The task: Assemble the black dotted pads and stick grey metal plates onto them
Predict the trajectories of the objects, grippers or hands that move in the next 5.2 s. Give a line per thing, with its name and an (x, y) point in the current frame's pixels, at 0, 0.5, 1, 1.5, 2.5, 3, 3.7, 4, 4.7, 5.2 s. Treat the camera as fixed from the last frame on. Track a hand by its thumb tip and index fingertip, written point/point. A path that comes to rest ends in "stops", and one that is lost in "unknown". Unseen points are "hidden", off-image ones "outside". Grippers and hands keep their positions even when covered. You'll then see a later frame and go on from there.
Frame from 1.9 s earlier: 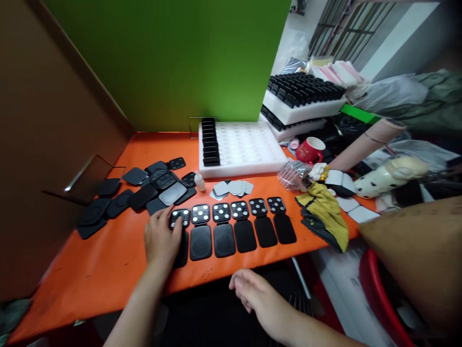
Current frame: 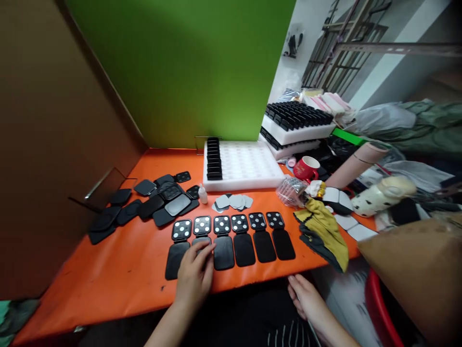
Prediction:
black hinged dotted pad: (183, 200) (184, 200) (154, 213) (228, 271) (233, 272) (235, 266) (232, 267) (233, 274) (235, 270) (232, 270)
slim silver metal tool: hidden hidden hidden (250, 246) (252, 246) (300, 251) (308, 256) (253, 259) (251, 267) (249, 276)
left hand: (210, 258)/(215, 246) (191, 202)/(187, 194) (164, 206)/(161, 199) (232, 275)/(232, 257) (237, 274)/(238, 264) (242, 266)/(235, 255) (239, 274)/(238, 264) (238, 283)/(235, 261) (233, 290)/(232, 259) (235, 287)/(234, 264)
right hand: (289, 275)/(290, 291) (291, 278)/(289, 288) (278, 302)/(277, 310) (237, 249)/(235, 256) (237, 248)/(238, 256) (289, 226)/(283, 227) (300, 233)/(294, 238) (250, 265)/(248, 276) (231, 281)/(241, 279) (230, 276)/(237, 285)

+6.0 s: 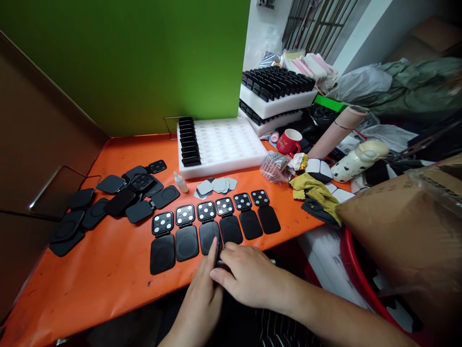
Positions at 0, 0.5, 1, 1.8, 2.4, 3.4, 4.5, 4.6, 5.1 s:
black hinged dotted pad: (218, 258) (213, 262) (213, 264) (216, 266) (207, 270) (208, 273) (204, 279) (211, 286) (229, 292)
slim silver metal tool: hidden hidden (223, 257) (225, 257) (226, 257) (217, 269) (242, 308) (246, 312) (261, 324)
left hand: (218, 272)/(213, 241) (223, 269)/(218, 247) (220, 269)/(214, 246) (225, 270)/(224, 254) (216, 269)/(220, 257) (215, 276)/(218, 261) (211, 281)/(213, 281) (213, 291)/(218, 277) (223, 300)/(233, 276)
right hand: (215, 271)/(221, 268) (217, 265)/(221, 273) (225, 258)/(226, 268) (222, 262)/(224, 279) (225, 254)/(224, 272) (220, 264)/(220, 282) (216, 278)/(215, 290) (217, 281)/(217, 289) (237, 267)/(237, 282)

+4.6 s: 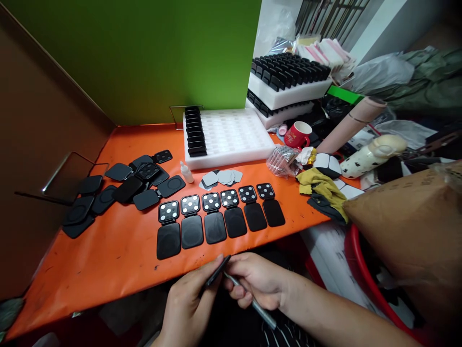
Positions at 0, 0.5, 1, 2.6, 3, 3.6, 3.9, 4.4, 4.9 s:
black hinged dotted pad: (216, 273) (233, 279) (220, 258) (237, 229) (237, 231) (228, 224) (233, 226) (225, 237) (198, 251)
slim silver metal tool: (250, 299) (266, 311) (288, 267) hidden hidden (266, 284) stops
black and green utility knife: hidden hidden hidden hidden outside (235, 234) (254, 216) (247, 227) (223, 254)
left hand: (218, 277)/(223, 264) (227, 286)/(238, 265) (220, 253)/(223, 246) unknown
right hand: (222, 268)/(222, 276) (241, 256)/(241, 270) (276, 241)/(273, 246) (240, 225)/(243, 224) (245, 223)/(249, 218) (230, 235)/(223, 237) (251, 211)/(246, 210) (244, 224)/(237, 221) (228, 271)/(222, 241)

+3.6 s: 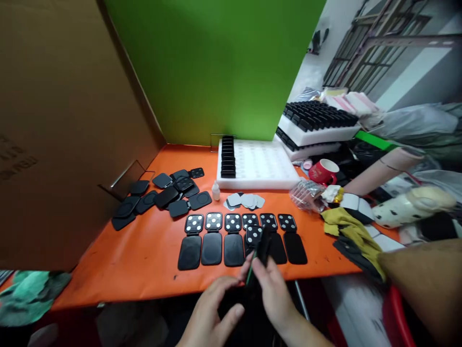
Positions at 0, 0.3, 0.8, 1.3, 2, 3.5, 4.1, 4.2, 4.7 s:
black hinged dotted pad: (252, 247) (256, 250) (249, 259) (225, 266) (225, 278) (280, 244) (250, 267) (247, 268) (235, 249)
black and green utility knife: (258, 258) (276, 245) (269, 254) (247, 276) (247, 284) (305, 259) (275, 277) (273, 279) (281, 277)
left hand: (236, 301)/(237, 276) (250, 243)/(242, 227) (250, 242)/(254, 244) (224, 266)/(232, 247) (218, 275)/(229, 253) (217, 258)/(217, 252) (253, 274)/(253, 270) (248, 272)/(249, 271) (233, 251)/(229, 238)
right hand: (254, 258)/(246, 259) (274, 239)/(268, 237) (268, 250)/(259, 246) (251, 295)/(246, 262) (250, 296)/(245, 263) (289, 255)/(289, 250) (264, 277)/(261, 276) (262, 277)/(258, 281) (278, 260)/(267, 263)

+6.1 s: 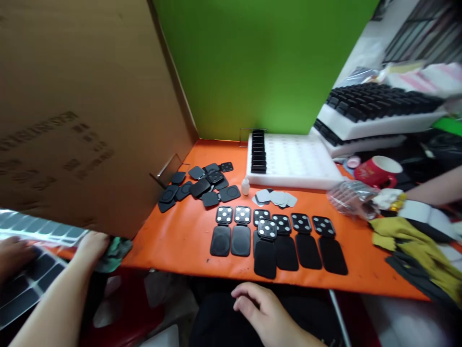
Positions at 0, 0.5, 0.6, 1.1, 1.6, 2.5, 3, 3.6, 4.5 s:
black hinged dotted pad: (266, 248) (267, 245) (267, 246) (268, 248) (274, 248) (355, 245) (356, 241) (355, 241) (361, 248)
black hinged dotted pad: (220, 197) (220, 197) (220, 197) (220, 197) (220, 197) (220, 197) (220, 197) (220, 197) (249, 251)
right hand: (240, 297)/(233, 296) (280, 253)/(276, 244) (278, 252)/(274, 242) (274, 243)/(274, 248) (281, 248)/(283, 261) (362, 243)/(358, 242) (329, 250)/(319, 234) (333, 252)/(334, 235) (292, 240)/(281, 233)

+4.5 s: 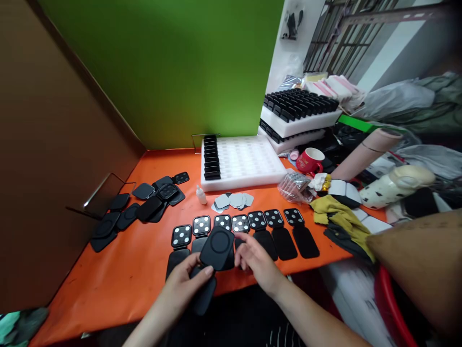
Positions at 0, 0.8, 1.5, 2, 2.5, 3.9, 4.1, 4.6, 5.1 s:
black hinged dotted pad: (209, 267) (233, 259) (239, 296) (238, 299) (239, 298) (237, 291) (228, 291) (233, 287) (233, 299)
slim silver metal tool: hidden hidden hidden hidden hidden (248, 296) (246, 297) (239, 300) hidden
left hand: (212, 265)/(213, 262) (214, 270)/(203, 248) (246, 306)/(255, 299) (251, 310)/(255, 306) (250, 301)/(252, 299) (239, 310)/(242, 276) (235, 307)/(230, 270) (238, 307)/(236, 272) (223, 327)/(232, 282)
right hand: (243, 245)/(235, 240) (241, 261)/(231, 255) (239, 261)/(238, 269) (236, 272)/(239, 286) (262, 273)/(258, 281) (235, 297)/(242, 302) (233, 295)/(238, 305) (230, 301)/(235, 310) (238, 286)/(238, 304)

